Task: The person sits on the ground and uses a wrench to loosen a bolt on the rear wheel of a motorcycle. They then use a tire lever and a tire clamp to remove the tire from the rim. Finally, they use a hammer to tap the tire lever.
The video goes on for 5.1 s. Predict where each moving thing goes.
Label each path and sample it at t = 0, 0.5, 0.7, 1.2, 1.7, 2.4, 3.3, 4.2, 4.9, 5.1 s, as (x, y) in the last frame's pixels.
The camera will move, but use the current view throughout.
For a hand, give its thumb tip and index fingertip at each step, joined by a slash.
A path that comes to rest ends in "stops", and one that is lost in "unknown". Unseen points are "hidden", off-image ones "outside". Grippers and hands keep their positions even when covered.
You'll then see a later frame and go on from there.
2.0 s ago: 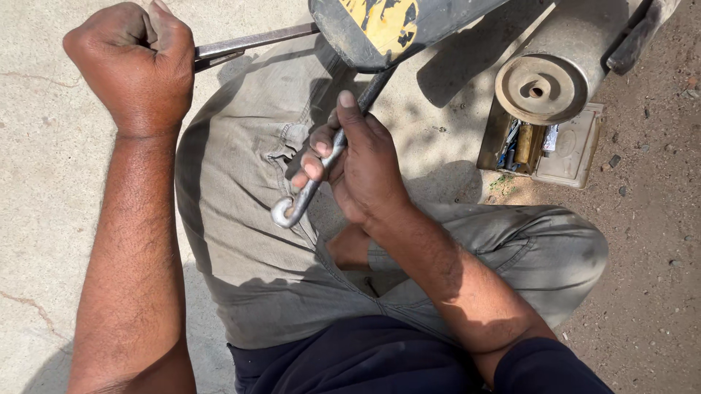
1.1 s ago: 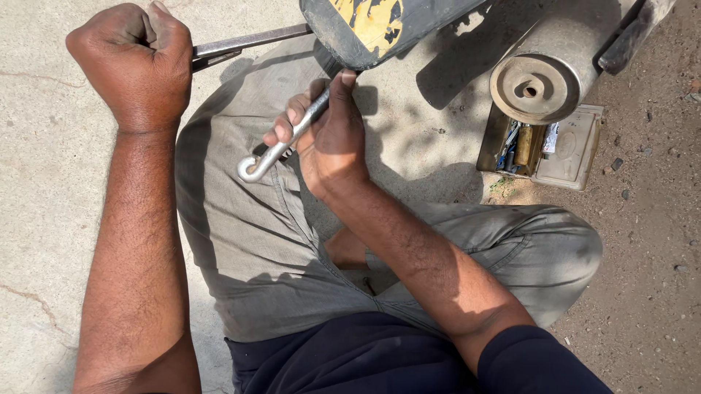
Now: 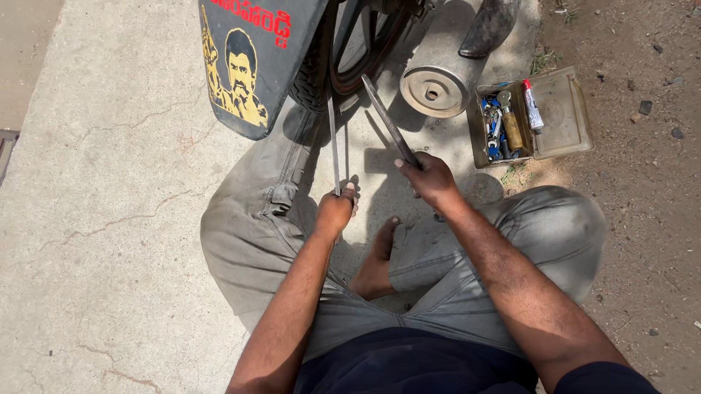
round tire lever with hooked end: (396, 136) (426, 143) (428, 165) (419, 189) (429, 187) (415, 203) stops
flat tire lever with loop handle: (336, 170) (376, 118) (386, 125) (380, 138) (393, 154) (427, 229) stops
tire clamp with T-handle screw: hidden hidden hidden hidden hidden hidden hidden outside (602, 121) (421, 155)
left hand: (352, 185)/(356, 202) (373, 154)/(368, 158) (370, 192)/(370, 204) (364, 188)/(356, 189) (412, 195)/(417, 199) (408, 208)/(399, 211) (387, 156)/(364, 139) (390, 198)/(372, 188) (381, 234)/(373, 260) (318, 241)/(313, 235)
right hand: (398, 163)/(406, 174) (426, 171)/(433, 176) (437, 186)/(437, 182) (434, 209)/(433, 207) (447, 195)/(449, 194) (439, 177)/(447, 169) outside outside (536, 164)/(543, 162) (398, 194)/(419, 177)

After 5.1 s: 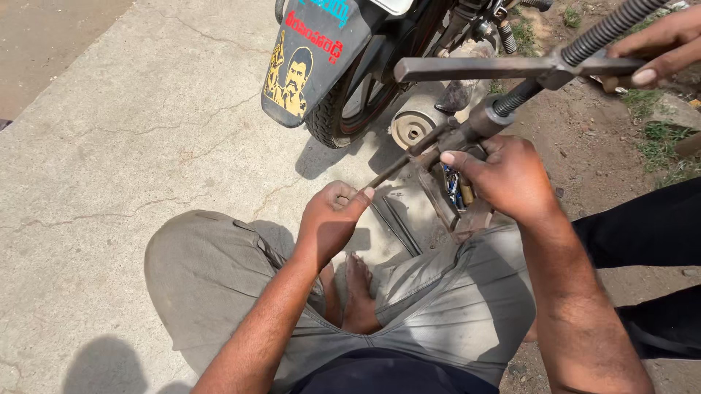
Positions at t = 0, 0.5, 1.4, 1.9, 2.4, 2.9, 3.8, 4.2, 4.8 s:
tire clamp with T-handle screw: (466, 134) (356, 194) (344, 185) (340, 156) (349, 149) (343, 159) (337, 157) (348, 155) (349, 158)
left hand: (375, 197)/(363, 201) (304, 186)/(329, 220) (336, 167)/(340, 162) (336, 131)/(336, 131) (352, 134)/(347, 132) (341, 143)/(340, 141) (336, 142)/(335, 132) (348, 142)/(349, 135) (290, 108)/(303, 104)
right hand: (448, 158)/(460, 152) (343, 215)/(352, 206) (362, 173)/(377, 129) (437, 145)/(400, 144) (414, 193)/(402, 166) (438, 167)/(419, 178) (389, 222)/(389, 222) (408, 166)/(381, 173) (384, 179)/(373, 175)

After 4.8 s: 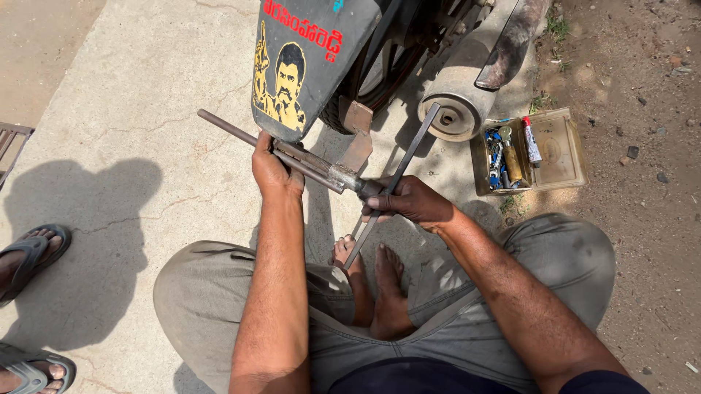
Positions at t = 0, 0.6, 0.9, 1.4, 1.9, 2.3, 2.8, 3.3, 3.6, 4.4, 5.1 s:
tire clamp with T-handle screw: (334, 173) (341, 167) (339, 165) (337, 173) (337, 167) (340, 163) (340, 173) (339, 175) (344, 175) (346, 182) (350, 181)
left hand: (262, 124)/(279, 115) (246, 113)/(261, 101) (253, 120)/(262, 112) (262, 124)/(274, 113) (264, 102)/(273, 93) (262, 115)/(274, 98) (251, 111)/(266, 91) (264, 120)/(278, 106) (272, 129)/(286, 119) (275, 140)/(288, 131) (280, 140)/(292, 127)
right hand: (373, 197)/(363, 190) (393, 172)/(365, 177) (391, 165)/(366, 172) (377, 182)/(358, 183) (373, 175)/(352, 182) (384, 176)/(363, 176) (391, 166)/(357, 182) (382, 177)/(352, 187) (397, 170)/(367, 188) (363, 217)/(364, 214) (343, 239)/(333, 255)

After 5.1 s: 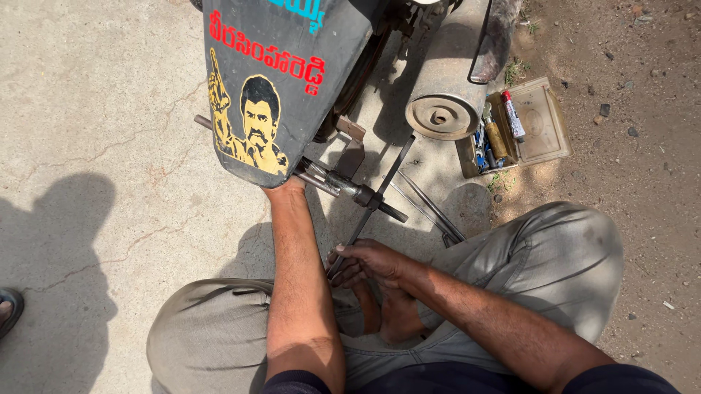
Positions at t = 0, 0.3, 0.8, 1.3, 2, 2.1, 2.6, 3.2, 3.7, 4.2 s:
tire clamp with T-handle screw: (336, 182) (351, 177) (346, 188) (327, 193) (328, 183) (326, 183) (325, 184) (325, 184) (326, 182) (326, 178)
left hand: (253, 146)/(265, 130) (281, 143)/(289, 130) (263, 145)/(275, 129) (247, 145)/(265, 129) (244, 147)/(258, 131) (244, 148)/(258, 133) (239, 153)/(253, 137) (240, 151)/(255, 137) stops
right hand: (338, 246)/(330, 262) (357, 249)/(350, 247) (413, 190)/(405, 162) (413, 197)/(407, 185) (362, 289)/(339, 276) (363, 263)/(347, 248) (375, 202)/(354, 209) (386, 207)/(387, 180) (412, 177)/(391, 171) (347, 206)/(358, 179)

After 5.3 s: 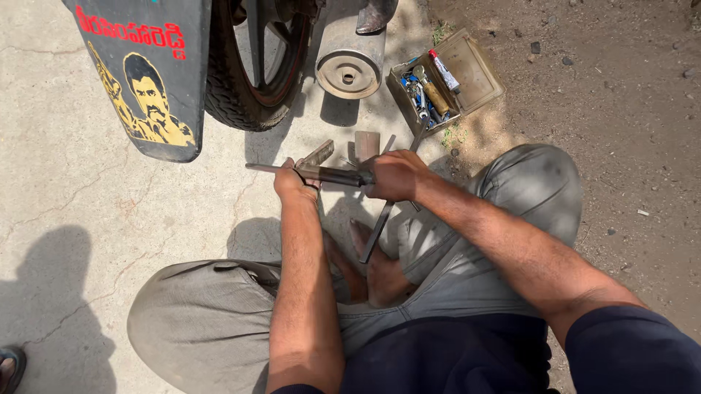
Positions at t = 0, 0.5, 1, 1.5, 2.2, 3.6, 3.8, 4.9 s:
round tire lever with hooked end: (395, 169) (395, 169) (395, 169) (395, 169) (389, 176) (336, 154) (341, 154) (278, 172)
tire clamp with T-handle screw: (342, 176) (648, 80) (579, 174) stops
left hand: (287, 160)/(299, 159) (304, 124)/(311, 129) (282, 116)/(280, 119) (290, 110)/(235, 103) (278, 114)/(246, 112) (284, 97)/(245, 86) (283, 96)/(239, 82) (305, 200)/(303, 206)
right hand: (375, 192)/(384, 183) (644, 96)/(660, 110) (632, 112)/(639, 114) (384, 149)/(386, 148) (393, 185)/(398, 175) (331, 138)/(320, 159) (331, 134)/(324, 159) (271, 137)/(263, 166)

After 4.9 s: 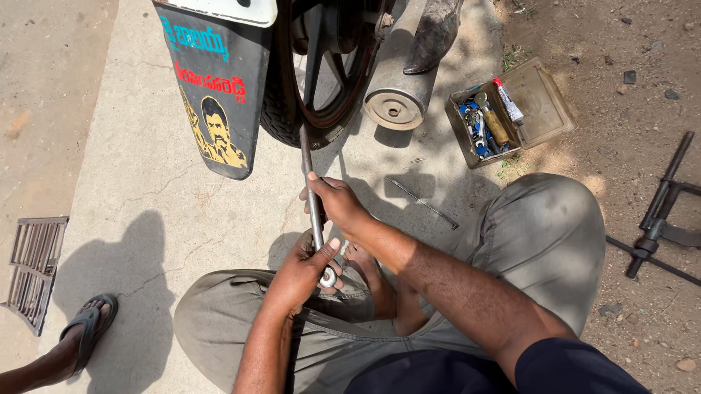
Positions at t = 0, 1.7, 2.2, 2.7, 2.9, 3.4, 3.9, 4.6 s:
round tire lever with hooked end: (314, 208) hidden hidden hidden (328, 198) (277, 215) (262, 213) (286, 180)
right hand: (311, 175)/(305, 199) (338, 206)/(338, 205) (338, 204)/(338, 202) (346, 226)/(349, 223) (328, 223)/(329, 220) (345, 210)/(343, 211) (337, 250)/(340, 248) (448, 213)/(449, 212)

